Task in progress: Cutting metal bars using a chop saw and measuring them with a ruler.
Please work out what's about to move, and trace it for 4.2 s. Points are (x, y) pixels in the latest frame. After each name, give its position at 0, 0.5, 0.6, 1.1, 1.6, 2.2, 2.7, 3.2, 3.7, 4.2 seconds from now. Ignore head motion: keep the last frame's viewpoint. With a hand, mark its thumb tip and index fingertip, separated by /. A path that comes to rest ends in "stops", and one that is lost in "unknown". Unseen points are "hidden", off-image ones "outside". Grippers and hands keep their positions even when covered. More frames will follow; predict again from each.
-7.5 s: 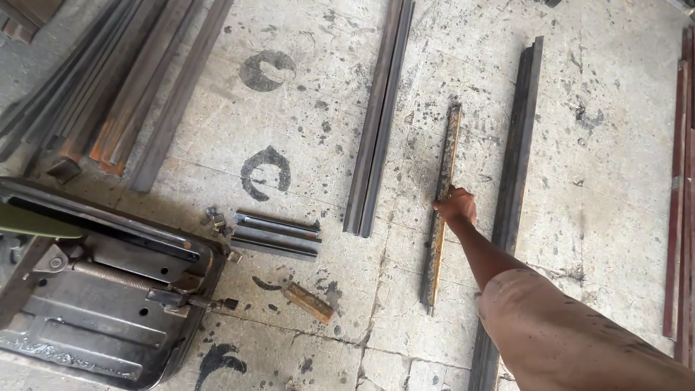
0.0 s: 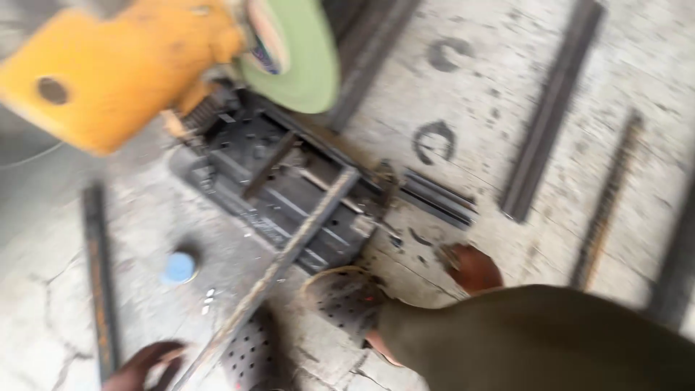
long grey paint-flecked metal bar: (244, 310) (247, 309) (255, 308) (255, 316) (240, 309) (222, 319) (219, 355) (209, 371) (199, 374) (199, 351)
short rusty metal template piece: (447, 256) (417, 220) (390, 203) (363, 204) (359, 200) (358, 198) (366, 199) (366, 200) (365, 199) (358, 186)
left hand: (189, 379)/(191, 362) (246, 313)/(246, 296) (248, 321)/(247, 303) (253, 327)/(249, 313) (246, 315)/(240, 296) (237, 314)/(232, 297) (162, 319)/(167, 312) (159, 324)/(157, 316) (186, 390)/(178, 328) (222, 329)/(218, 316)
right hand: (444, 268)/(451, 253) (411, 226)/(414, 224) (382, 208)/(382, 192) (351, 193)/(353, 191) (335, 185)/(338, 187) (341, 188)/(343, 190) (348, 182)/(348, 185) (350, 184)/(348, 185) (346, 182)/(345, 185) (338, 171)/(338, 172)

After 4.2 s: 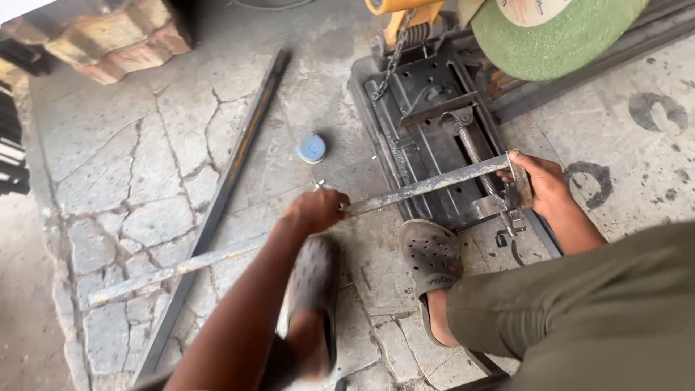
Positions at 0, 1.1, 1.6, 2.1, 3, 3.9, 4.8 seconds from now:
long grey paint-flecked metal bar: (317, 220) (316, 228) (323, 226) (317, 223) (347, 215) (361, 225) (353, 227)
short rusty metal template piece: (520, 180) (588, 309) (514, 335) hidden hidden (516, 194) (514, 201)
left hand: (347, 216)/(346, 206) (298, 232)/(306, 219) (306, 227)/(314, 213) (289, 209)/(294, 190) (357, 205)/(357, 201) (361, 227)/(359, 221) (408, 166)/(417, 161)
right hand: (512, 155)/(508, 157) (574, 301)/(575, 306) (509, 340)/(516, 328) (471, 327)/(464, 311) (495, 164)/(493, 166) (512, 176)/(506, 172) (507, 182)/(502, 180)

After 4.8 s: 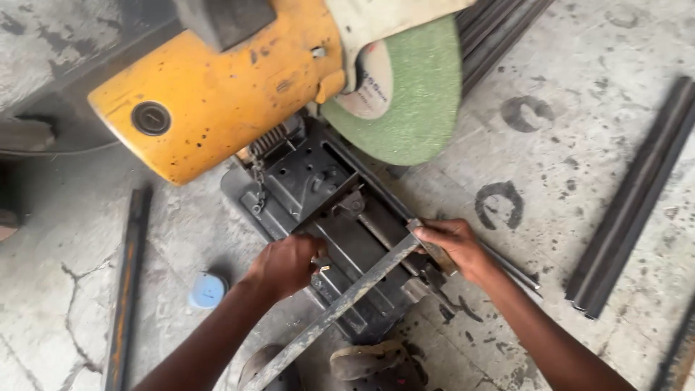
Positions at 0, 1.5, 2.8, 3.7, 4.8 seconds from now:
long grey paint-flecked metal bar: (288, 355) (306, 341) (309, 339) (278, 369) (289, 356)
small chalk piece: (324, 267) (415, 239) hidden hidden hidden
left hand: (313, 269)/(321, 256) (415, 242)/(415, 231) (413, 236)/(412, 234) (417, 245)/(418, 236) (416, 238)/(413, 234)

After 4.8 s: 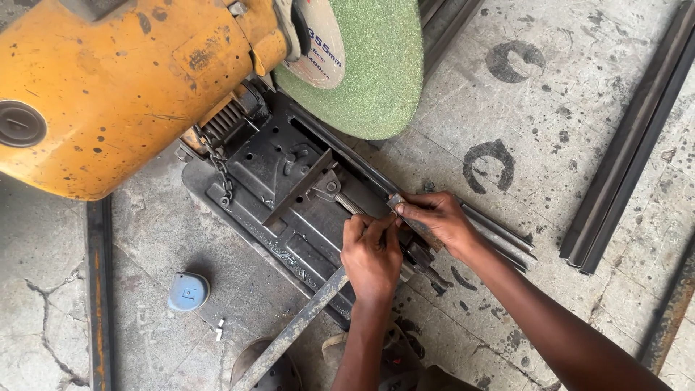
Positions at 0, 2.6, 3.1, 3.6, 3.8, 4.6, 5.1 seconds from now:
long grey paint-flecked metal bar: (271, 353) (256, 337) (256, 344) (259, 344) (255, 350) (284, 321) (294, 310)
short rusty metal template piece: (417, 224) (447, 181) (439, 179) (443, 188) (442, 192) (444, 192) (450, 189)
right hand: (401, 213)/(398, 207) (436, 159)/(431, 157) (422, 161)/(416, 155) (425, 168)/(419, 161) (426, 176)/(422, 167) (426, 171)/(422, 169) (426, 172)/(424, 162)

